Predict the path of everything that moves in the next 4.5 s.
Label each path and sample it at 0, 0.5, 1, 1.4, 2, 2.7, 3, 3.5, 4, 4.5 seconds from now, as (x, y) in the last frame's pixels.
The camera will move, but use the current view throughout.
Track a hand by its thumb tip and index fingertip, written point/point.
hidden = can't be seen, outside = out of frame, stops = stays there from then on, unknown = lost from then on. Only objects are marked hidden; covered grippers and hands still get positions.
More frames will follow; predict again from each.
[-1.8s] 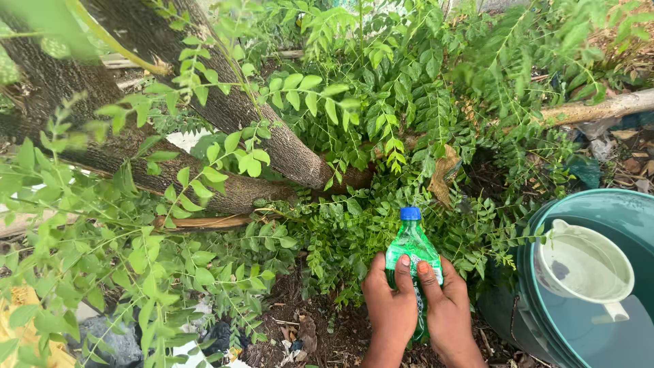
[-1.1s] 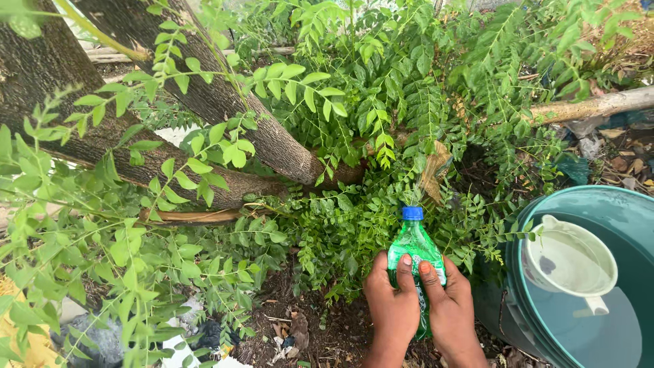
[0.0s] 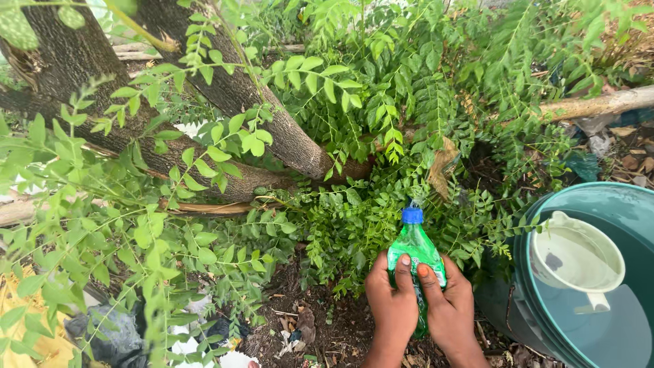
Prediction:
green plastic Sprite bottle with blue cap: (417, 268) (409, 264) (446, 246) (437, 243) (441, 240) (441, 242) (441, 242) (439, 243) (436, 241) (438, 249)
left hand: (406, 255)/(410, 256) (398, 252)/(402, 255) (453, 268)/(437, 236) (440, 254)/(423, 236) (436, 257)/(423, 237) (434, 257)/(426, 243) (432, 258)/(425, 244) (429, 256)/(423, 244) (422, 249)/(425, 244) (420, 248)/(427, 253)
right hand: (421, 269)/(417, 257) (412, 261)/(408, 252) (461, 240)/(443, 235) (440, 246)/(434, 235) (441, 247)/(443, 233) (437, 251)/(444, 234) (435, 252)/(444, 232) (432, 249)/(443, 228) (430, 249)/(438, 229) (428, 254)/(441, 240)

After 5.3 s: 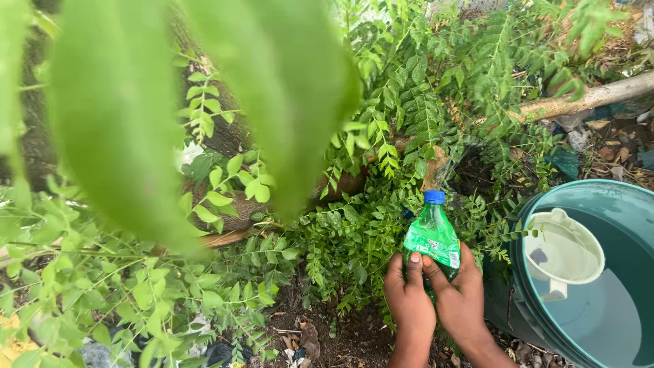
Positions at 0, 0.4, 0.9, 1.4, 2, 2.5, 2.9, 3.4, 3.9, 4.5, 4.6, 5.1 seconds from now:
left hand: (414, 253)/(423, 262) (414, 252)/(425, 251) (423, 255)/(421, 236) (422, 257)/(415, 235) (422, 256)/(415, 234) (420, 257)/(412, 237) stops
right hand: (424, 260)/(432, 246) (449, 248)/(441, 241) (447, 245)/(432, 240) (443, 248)/(432, 240) (445, 251)/(438, 242) (441, 253)/(439, 251) (437, 254)/(435, 250) (433, 252)/(430, 247) (431, 254)/(436, 257) (428, 257)/(435, 262) (428, 257)/(437, 265) (426, 263)/(442, 278)

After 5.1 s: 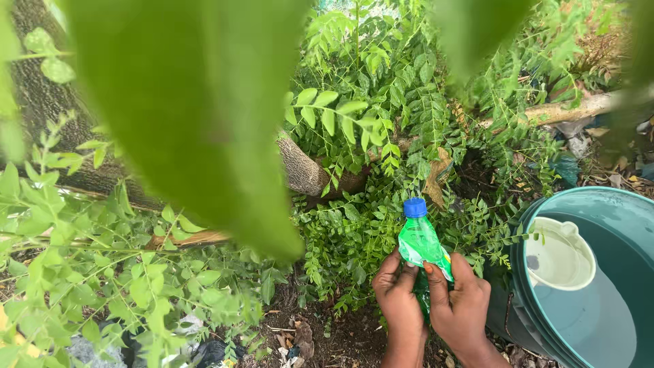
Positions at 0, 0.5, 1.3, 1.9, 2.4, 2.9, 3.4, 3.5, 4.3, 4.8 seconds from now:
green plastic Sprite bottle with blue cap: (424, 259) (439, 252) (441, 245) (441, 249) (439, 250) (436, 249) (443, 228) (428, 226) (450, 243) (446, 249)
left hand: (414, 262)/(412, 240) (428, 254)/(426, 237) (433, 260)/(411, 233) (424, 262)/(411, 234) (420, 262)/(409, 236) (417, 263)/(407, 234) (456, 260)/(430, 234) (436, 252)/(423, 240) (464, 283)/(432, 233) (445, 285)/(422, 247)
right hand: (429, 264)/(445, 280) (454, 245)/(440, 243) (435, 253)/(440, 235) (430, 257)/(441, 239) (426, 259)/(438, 241) (424, 257)/(438, 238) (466, 247)/(465, 239) (456, 249)/(438, 248) (448, 261)/(441, 232) (434, 272)/(441, 246)

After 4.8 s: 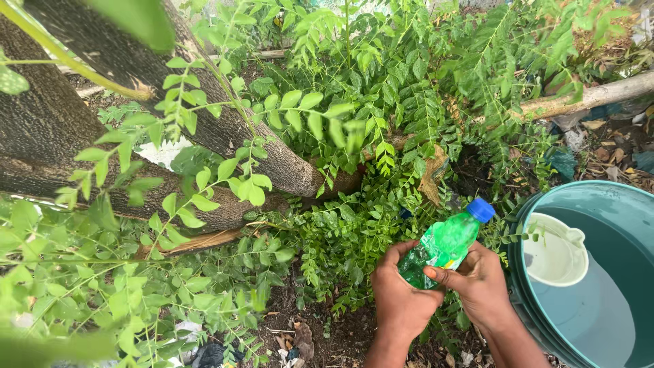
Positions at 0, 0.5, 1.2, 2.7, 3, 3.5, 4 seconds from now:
green plastic Sprite bottle with blue cap: (440, 248) (424, 241) (434, 242) (417, 262) (424, 266) stops
left hand: (439, 285)/(416, 247) (433, 267)/(428, 259) (423, 255)/(417, 255) (408, 249)/(397, 233) (416, 259)/(402, 243) (418, 250)/(403, 235) (422, 252)/(409, 236)
right hand: (429, 272)/(435, 245) (460, 249)/(438, 231) (438, 248)/(436, 227) (430, 261)/(430, 245) (445, 249)/(424, 253) (428, 255)/(424, 252) (433, 260)/(430, 256)

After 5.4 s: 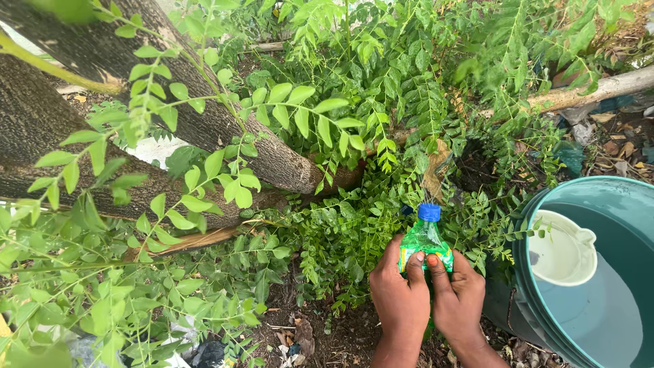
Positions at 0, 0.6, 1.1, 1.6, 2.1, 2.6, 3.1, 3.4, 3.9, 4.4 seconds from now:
green plastic Sprite bottle with blue cap: (426, 265) (420, 265) (418, 265) (421, 271) (421, 280) (437, 261) (419, 263) (417, 259) (423, 265) (426, 250)
left hand: (417, 254)/(403, 235) (413, 256)/(403, 239) (413, 258)/(407, 252) (417, 261)/(414, 262) (417, 269)/(409, 265) (478, 301)/(409, 254) (425, 285)/(413, 266) (417, 279)/(410, 267) (441, 289)/(424, 276) (445, 281)/(429, 265)
right hand: (430, 258)/(428, 254) (426, 257)/(427, 257) (424, 258)/(426, 262) (426, 263)/(426, 261) (424, 270)/(417, 268) (445, 252)/(427, 251) (415, 276)/(408, 258) (411, 275)/(412, 254) (438, 241)/(416, 252) (422, 238)/(413, 242)

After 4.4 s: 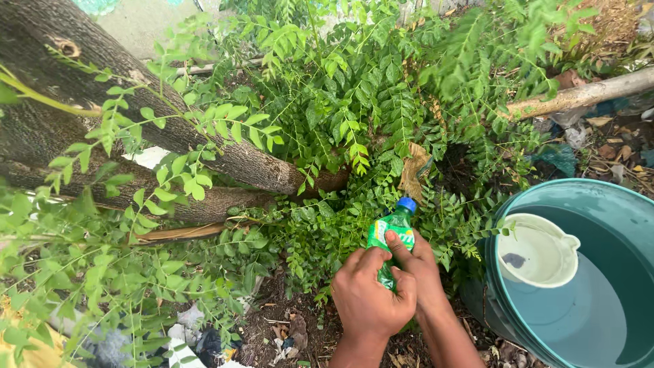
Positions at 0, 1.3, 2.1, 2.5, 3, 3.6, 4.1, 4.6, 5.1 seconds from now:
green plastic Sprite bottle with blue cap: (389, 243) (404, 250) (434, 248) (433, 249) (451, 258) (420, 238) (405, 226) (403, 237) (403, 241)
left hand: (397, 270)/(386, 256) (391, 264)/(393, 264) (415, 290)/(380, 225) (405, 286)/(384, 231) (404, 277)/(404, 237) (425, 283)/(404, 240) (425, 274)/(395, 235) (429, 260)/(378, 228) (393, 252)/(386, 251)
right hand: (390, 233)/(385, 238) (424, 226)/(385, 219) (412, 238)/(418, 224) (454, 213)/(432, 211) (475, 224)/(485, 229) (425, 229)/(410, 222) (423, 238)/(399, 218) (418, 225)/(402, 231) (407, 232)/(400, 232)

